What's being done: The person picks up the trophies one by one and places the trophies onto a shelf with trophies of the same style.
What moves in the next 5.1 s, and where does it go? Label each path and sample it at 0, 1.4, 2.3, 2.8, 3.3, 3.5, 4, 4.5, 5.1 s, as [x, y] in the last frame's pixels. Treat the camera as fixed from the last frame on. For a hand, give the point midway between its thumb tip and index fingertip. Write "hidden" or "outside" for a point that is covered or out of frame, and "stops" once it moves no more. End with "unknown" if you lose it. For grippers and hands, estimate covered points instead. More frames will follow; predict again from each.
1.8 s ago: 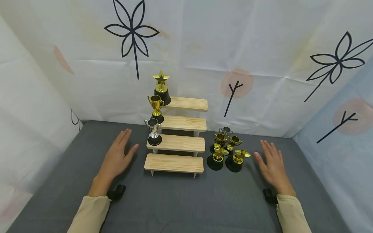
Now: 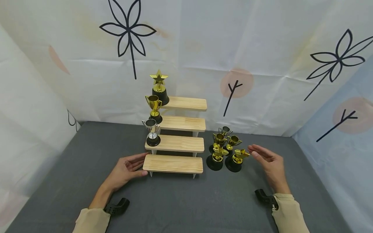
gold star trophy with black base: [237, 161] [237, 160] [251, 154] [250, 146] [245, 134] [243, 130] [231, 120] [218, 111] [207, 102]
right hand: [252, 149] [241, 154] [259, 149] [259, 140] [254, 127] [251, 122] [238, 111] [223, 101] [211, 91]

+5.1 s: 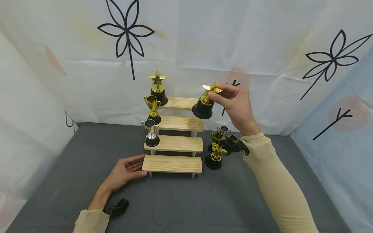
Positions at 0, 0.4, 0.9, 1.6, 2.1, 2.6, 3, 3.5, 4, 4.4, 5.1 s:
gold star trophy with black base: [206, 102] [199, 98] [195, 97] [192, 95] [189, 93] [183, 92] [180, 92] stops
right hand: [210, 91] [201, 87] [196, 86] [193, 84] [188, 82] [182, 81] [179, 80] [177, 80] [176, 80] [178, 80] [190, 80]

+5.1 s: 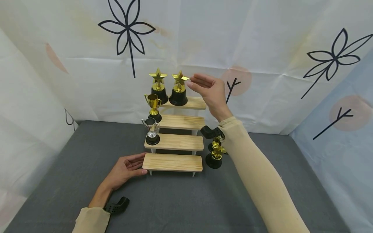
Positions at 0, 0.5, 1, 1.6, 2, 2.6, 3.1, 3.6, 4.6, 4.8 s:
right hand: [191, 79] [200, 87] [208, 99] [215, 115] [217, 124] [218, 137] [221, 143] [221, 147] [218, 150] [218, 151]

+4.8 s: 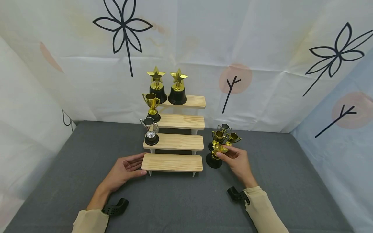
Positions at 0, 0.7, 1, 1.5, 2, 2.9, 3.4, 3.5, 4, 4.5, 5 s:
gold star trophy with black base: [217, 156] [216, 157] [219, 155] [221, 153] [225, 151] [224, 147] [222, 138] [222, 135] [220, 123] [213, 111] [206, 103]
right hand: [218, 150] [218, 151] [222, 148] [224, 147] [228, 145] [230, 141] [228, 131] [227, 129] [224, 115] [216, 102] [208, 93]

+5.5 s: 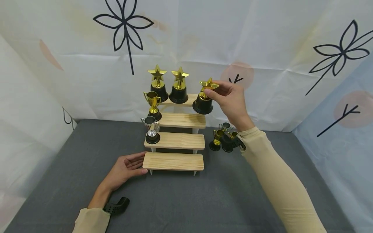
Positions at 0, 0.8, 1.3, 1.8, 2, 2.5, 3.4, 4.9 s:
gold star trophy with black base: [205, 96] [200, 92] [200, 90] stops
right hand: [206, 86] [200, 81] [199, 80] [199, 79] [199, 79] [198, 78] [205, 80] [222, 107]

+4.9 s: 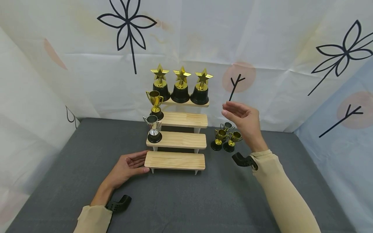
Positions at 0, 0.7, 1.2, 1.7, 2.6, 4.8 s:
right hand: [224, 107] [228, 118] [230, 124] [233, 129] [242, 131] [234, 136]

